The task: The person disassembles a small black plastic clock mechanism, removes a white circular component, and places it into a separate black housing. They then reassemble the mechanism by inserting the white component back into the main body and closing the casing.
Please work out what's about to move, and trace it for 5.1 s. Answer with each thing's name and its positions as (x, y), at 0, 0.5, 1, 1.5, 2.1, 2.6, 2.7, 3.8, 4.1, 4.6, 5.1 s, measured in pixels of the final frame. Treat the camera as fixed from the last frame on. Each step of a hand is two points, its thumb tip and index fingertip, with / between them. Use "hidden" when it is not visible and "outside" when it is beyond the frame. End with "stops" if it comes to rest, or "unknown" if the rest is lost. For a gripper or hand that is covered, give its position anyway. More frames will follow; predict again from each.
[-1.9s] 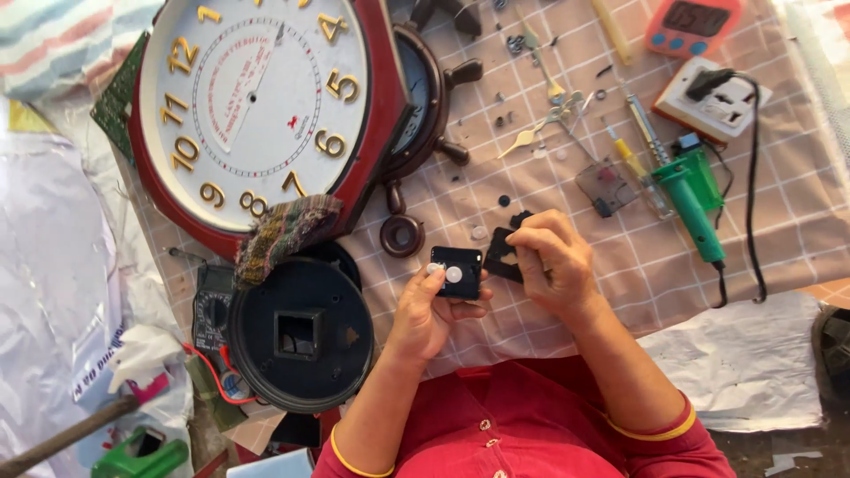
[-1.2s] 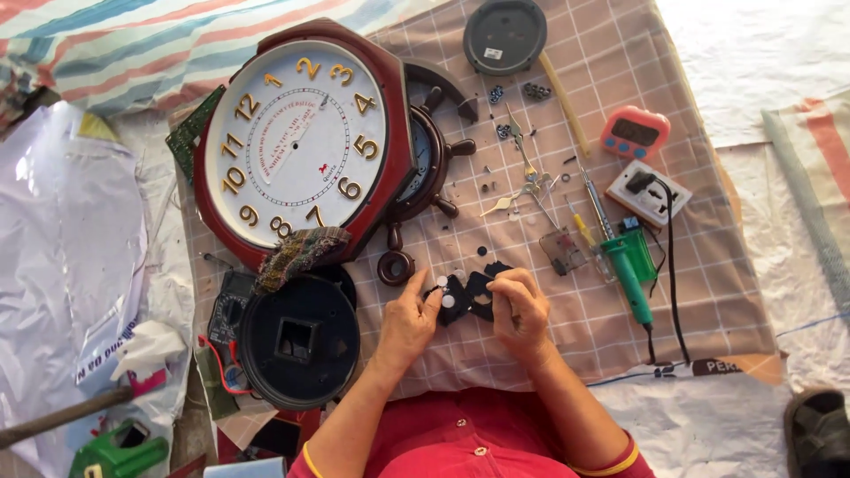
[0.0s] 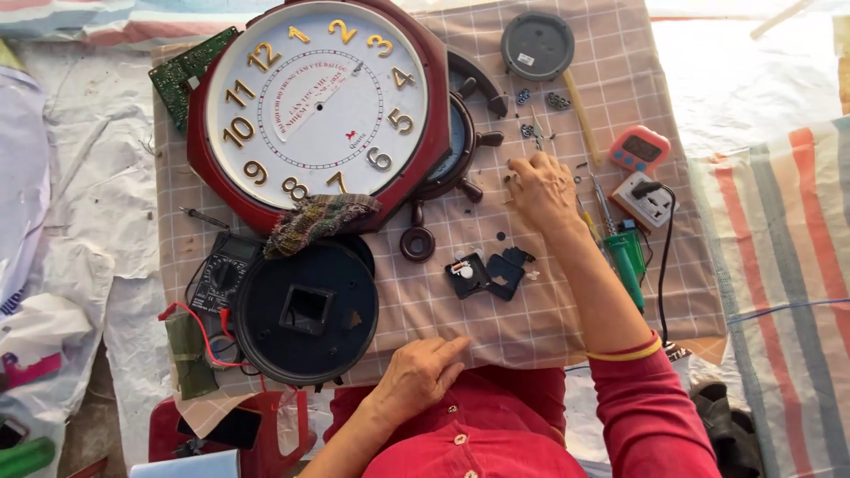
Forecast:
tiny white gear with shaft: hidden hidden (522, 225) (529, 232) (533, 253) (536, 272) (536, 271) hidden hidden (539, 278) (539, 278)
left hand: (459, 364)/(466, 336) (439, 339)/(446, 313) (462, 322)/(468, 301) (473, 308)/(479, 290) (467, 288)/(469, 269) (482, 291)/(470, 247) (482, 289)/(470, 246) (462, 286)/(451, 252) (463, 292)/(450, 254) stops
right hand: (513, 180)/(511, 167) (503, 177)/(507, 173) (530, 214)/(520, 209) (541, 222)/(533, 221) (544, 222)/(538, 214) (549, 264)/(541, 264) (550, 264)/(541, 265) (480, 260)/(479, 244) (486, 256)/(485, 246) (458, 271)/(456, 262) (463, 270)/(466, 259)

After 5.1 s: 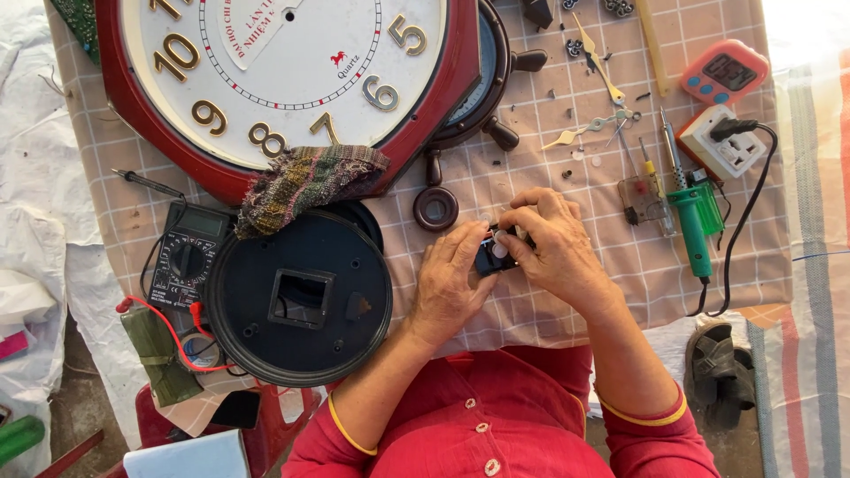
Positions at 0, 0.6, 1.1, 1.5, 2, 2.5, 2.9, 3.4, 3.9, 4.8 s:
black clock mechanism body with white gears: (494, 251) (498, 249) (501, 241) (502, 243) (494, 244) (495, 244) (495, 244) (494, 243) (498, 244) (463, 239)
left hand: (499, 269)/(486, 225) (501, 270)/(493, 223) (511, 263)/(492, 222) (515, 265)/(496, 226) (509, 267)/(490, 224) (510, 268)/(494, 227) (508, 270)/(497, 231) (508, 267)/(496, 230) (513, 268)/(499, 229) (488, 257)/(455, 227)
right hand: (498, 240)/(502, 227) (517, 241)/(505, 234) (611, 219)/(590, 230) (621, 203)/(608, 202) (615, 171)/(621, 159) (596, 167)/(603, 167) (600, 171)/(600, 173) (624, 170)/(626, 166) (599, 184)/(606, 183) (551, 200)/(550, 198)

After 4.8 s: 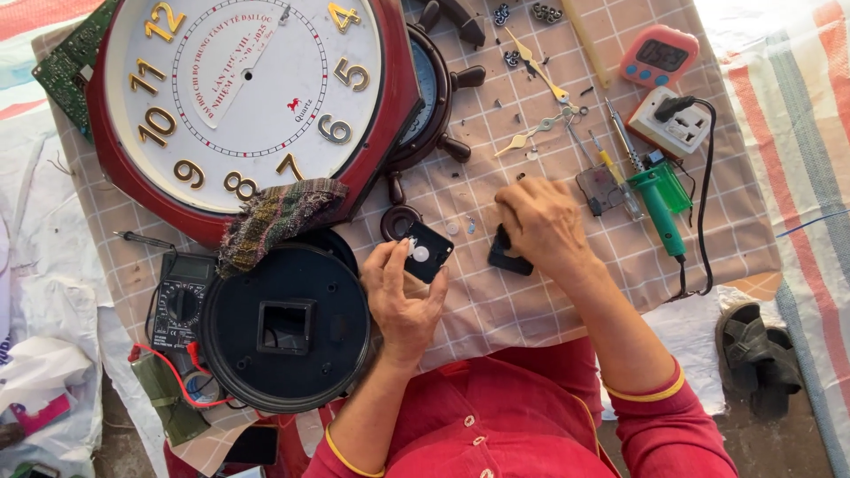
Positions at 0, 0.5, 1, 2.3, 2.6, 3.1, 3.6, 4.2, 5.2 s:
black clock mechanism body with white gears: (425, 252) (443, 277) (444, 275) (446, 274) (443, 274) stops
left hand: (444, 265)/(406, 241) (459, 296)/(427, 265) (451, 293)/(428, 272) (450, 290)/(423, 262) (459, 298)/(424, 266) unknown
right hand: (500, 203)/(499, 201) (453, 230)/(447, 222) (444, 239)/(451, 240) (478, 252)/(470, 253) (485, 282)/(480, 287) (483, 375)/(475, 383) (465, 388)/(451, 382) (445, 352)/(452, 344) (473, 305)/(470, 300)

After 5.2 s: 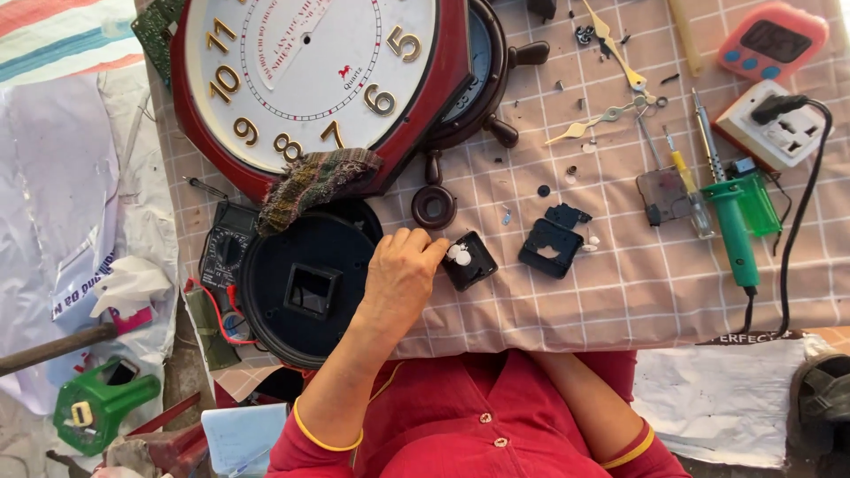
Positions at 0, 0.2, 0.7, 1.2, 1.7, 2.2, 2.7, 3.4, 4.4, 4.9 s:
small white round gear: hidden hidden hidden hidden hidden (437, 301) (483, 356) (509, 317) (480, 268) (458, 261)
left hand: (436, 248)/(442, 248) (433, 244)/(437, 245) (455, 255)/(452, 245) (441, 250)/(447, 242) (432, 249)/(434, 251) (436, 306)/(427, 313) (472, 353)/(477, 356) (460, 306)/(436, 260) (470, 296)/(441, 244) (463, 287)/(445, 261)
right hand: (506, 305)/(506, 299) (510, 305)/(512, 299) (515, 310)/(520, 306) (514, 316)/(523, 312) (489, 360)/(508, 353) (491, 395)/(467, 381) (486, 371)/(484, 349) (502, 327)/(503, 309) (481, 263)/(476, 261) (461, 255)/(466, 256)

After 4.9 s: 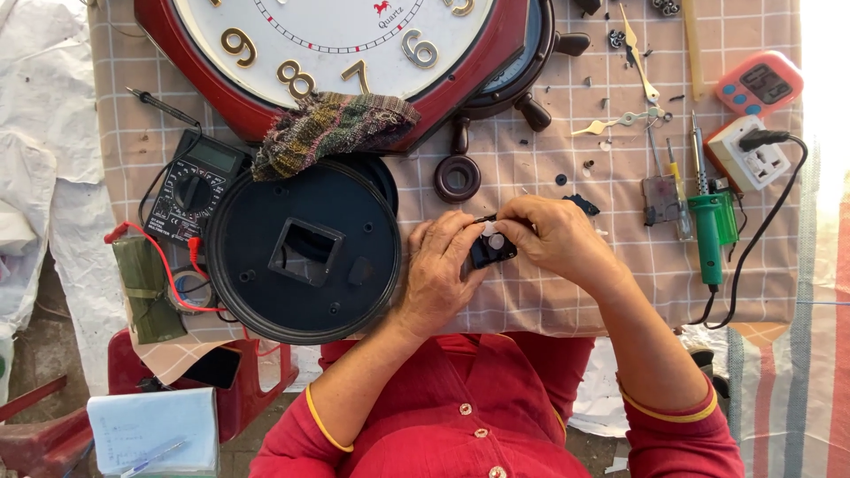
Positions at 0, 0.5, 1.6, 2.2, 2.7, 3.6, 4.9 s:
black plastic mechanism cover: (579, 207) (579, 207) (566, 230) (583, 221) stops
right hand: (499, 223)/(501, 225) (492, 228)/(497, 233) (572, 243)/(566, 240) (574, 247)/(607, 214) (594, 246)/(611, 220) (597, 243)/(597, 226) (598, 243)/(595, 228)

